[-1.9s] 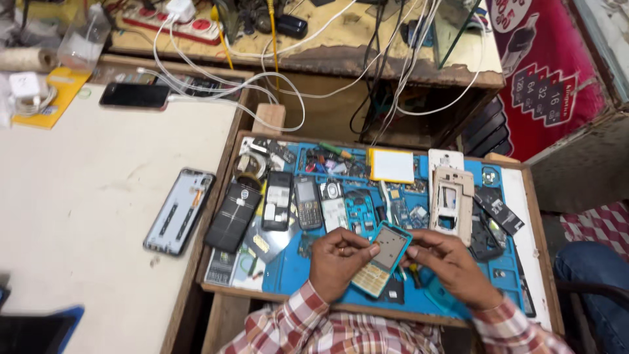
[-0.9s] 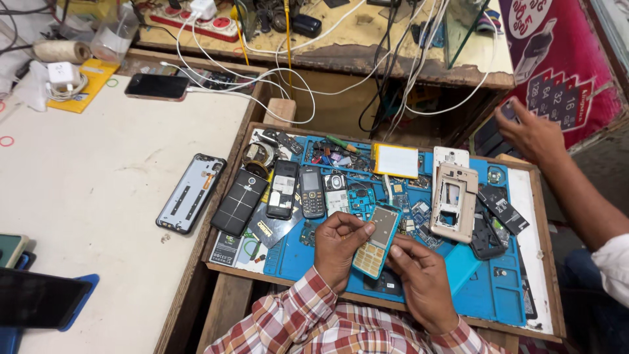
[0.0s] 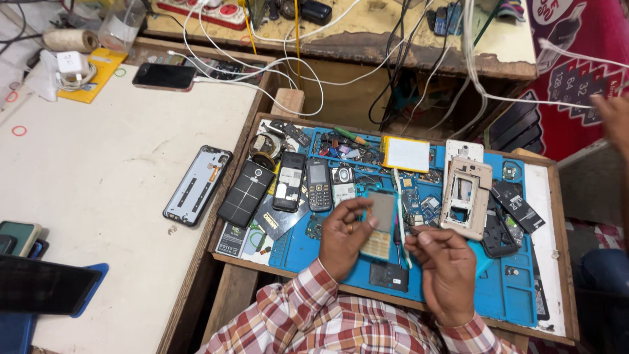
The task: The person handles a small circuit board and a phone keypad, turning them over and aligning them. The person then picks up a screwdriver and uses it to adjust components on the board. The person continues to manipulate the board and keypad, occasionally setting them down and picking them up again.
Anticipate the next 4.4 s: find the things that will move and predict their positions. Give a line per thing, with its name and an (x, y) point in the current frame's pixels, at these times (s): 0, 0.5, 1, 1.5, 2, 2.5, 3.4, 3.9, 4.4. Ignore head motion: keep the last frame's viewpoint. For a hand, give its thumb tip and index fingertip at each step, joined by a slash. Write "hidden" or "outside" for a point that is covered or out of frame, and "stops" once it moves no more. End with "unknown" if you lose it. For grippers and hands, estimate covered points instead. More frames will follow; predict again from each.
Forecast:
teal phone front housing with keypad: (378, 225) (388, 224) (390, 224) (396, 244) (388, 254) (403, 240) (399, 231) (396, 219) (398, 219)
left hand: (375, 222)/(372, 202) (380, 225)/(367, 185) (383, 225)/(380, 199) (388, 228)/(386, 200) (384, 226)/(384, 228) (392, 240)/(397, 231) (382, 225)/(396, 226) (377, 220)/(392, 218) (378, 222)/(394, 215)
right hand: (425, 240)/(424, 236) (436, 228)/(440, 220) (411, 235)/(410, 225) (405, 243)/(405, 242) (396, 253)/(401, 249) (412, 242)/(410, 239) (412, 240)/(411, 240) stops

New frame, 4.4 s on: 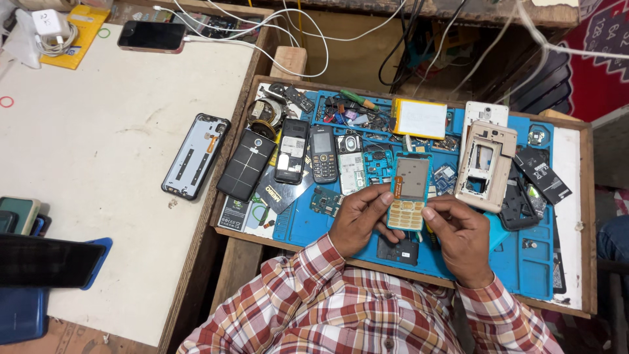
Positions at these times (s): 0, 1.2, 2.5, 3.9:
teal phone front housing with keypad: (409, 192) (261, 112) (326, 165) (345, 174)
teal circuit board with white keypad contacts: (328, 203) (328, 203) (387, 209) (384, 187)
left hand: (386, 196)/(404, 188) (260, 127)/(268, 122) (333, 177)/(331, 153) (368, 188)/(354, 163)
right hand: (427, 212)/(424, 209) (455, 196)/(462, 194) (401, 213)/(407, 208) (407, 208)/(407, 207)

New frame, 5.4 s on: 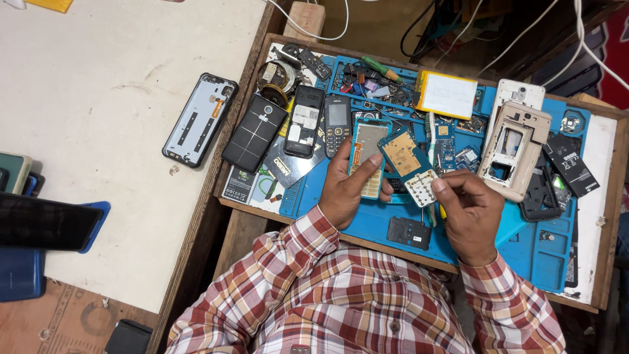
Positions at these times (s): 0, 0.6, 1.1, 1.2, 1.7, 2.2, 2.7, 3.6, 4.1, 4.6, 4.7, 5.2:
teal phone front housing with keypad: (369, 157) (372, 158) (368, 154) (368, 154) (370, 150) (364, 155) (372, 158) (380, 162) (385, 165) (386, 166) (384, 165) (380, 166)
left hand: (378, 157)/(378, 142) (376, 156)/(382, 140) (386, 164)/(380, 141) (386, 164)/(380, 141) (391, 168)/(382, 139) (387, 167)/(376, 143) (401, 186)/(382, 148) (377, 157)/(401, 149) (386, 165)/(402, 151) (386, 167)/(402, 154) (386, 167)/(401, 154) (389, 173)/(400, 151)
right hand: (437, 184)/(435, 188) (437, 183)/(436, 186) (432, 186)/(426, 192) (430, 186)/(424, 192) (423, 191)/(418, 193) (415, 198)/(414, 195) (398, 206)/(407, 197) (438, 196)/(446, 187) (412, 201)/(419, 197) (406, 208)/(412, 203) (403, 210)/(409, 206) (413, 201)/(418, 193)

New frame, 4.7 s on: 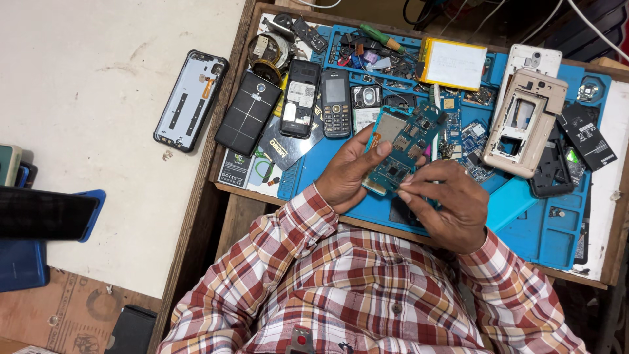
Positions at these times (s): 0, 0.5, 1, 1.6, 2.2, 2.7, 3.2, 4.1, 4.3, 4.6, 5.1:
teal phone front housing with keypad: (383, 143) (379, 143) (380, 142) (390, 147) (394, 147) (401, 153) (402, 155) (400, 157) (401, 158) (403, 160) (403, 167)
teal circuit board with white keypad contacts: (407, 148) (405, 146) (405, 148) (410, 158) (414, 161) (419, 170) (416, 173) (413, 176) (414, 176) (416, 178) (424, 181)
left hand: (384, 145)/(402, 130) (388, 152)/(400, 127) (385, 144)/(404, 131) (387, 145)/(411, 137) (393, 146)/(414, 138) (401, 155)/(419, 143) (397, 153)/(419, 145) (397, 156)/(420, 150) (398, 158)/(420, 149) (401, 160)/(420, 151) (412, 176)/(425, 161)
right hand: (404, 190)/(410, 186) (415, 180)/(420, 171) (433, 167)/(439, 165) (442, 166)/(451, 163) (447, 171)/(456, 166) (460, 169)/(473, 168) (458, 174)/(471, 172) (453, 175)/(466, 172) (452, 175)/(465, 173) (453, 176)/(465, 176) (455, 175)/(467, 178)

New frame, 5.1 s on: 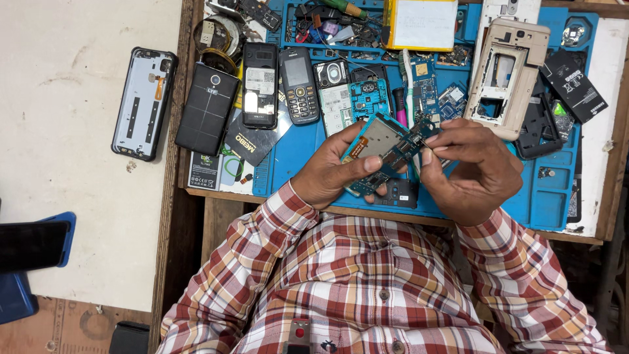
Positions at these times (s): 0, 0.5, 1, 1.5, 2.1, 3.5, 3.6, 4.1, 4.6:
teal phone front housing with keypad: (370, 147) (369, 143) (368, 139) (353, 144) (350, 145) (340, 140) (339, 139) (341, 137) (323, 128)
teal circuit board with white keypad contacts: (393, 159) (393, 155) (390, 155) (389, 151) (372, 156) (366, 149) (366, 146) (371, 143) (354, 135)
left hand: (377, 157)/(395, 136) (372, 148)/(393, 130) (365, 142)/(388, 126) (379, 178)/(370, 123) (375, 161)/(370, 131) (368, 154)/(360, 123) (368, 153)/(359, 124) (372, 153)/(358, 120) (353, 134)/(343, 112)
right hand: (426, 148)/(439, 151) (423, 148)/(435, 151) (429, 149)/(441, 152) (418, 158)/(427, 151) (406, 167)/(416, 163) (400, 159)/(406, 152) (395, 163)/(399, 156) (390, 166)/(398, 158) (442, 133)/(449, 130)

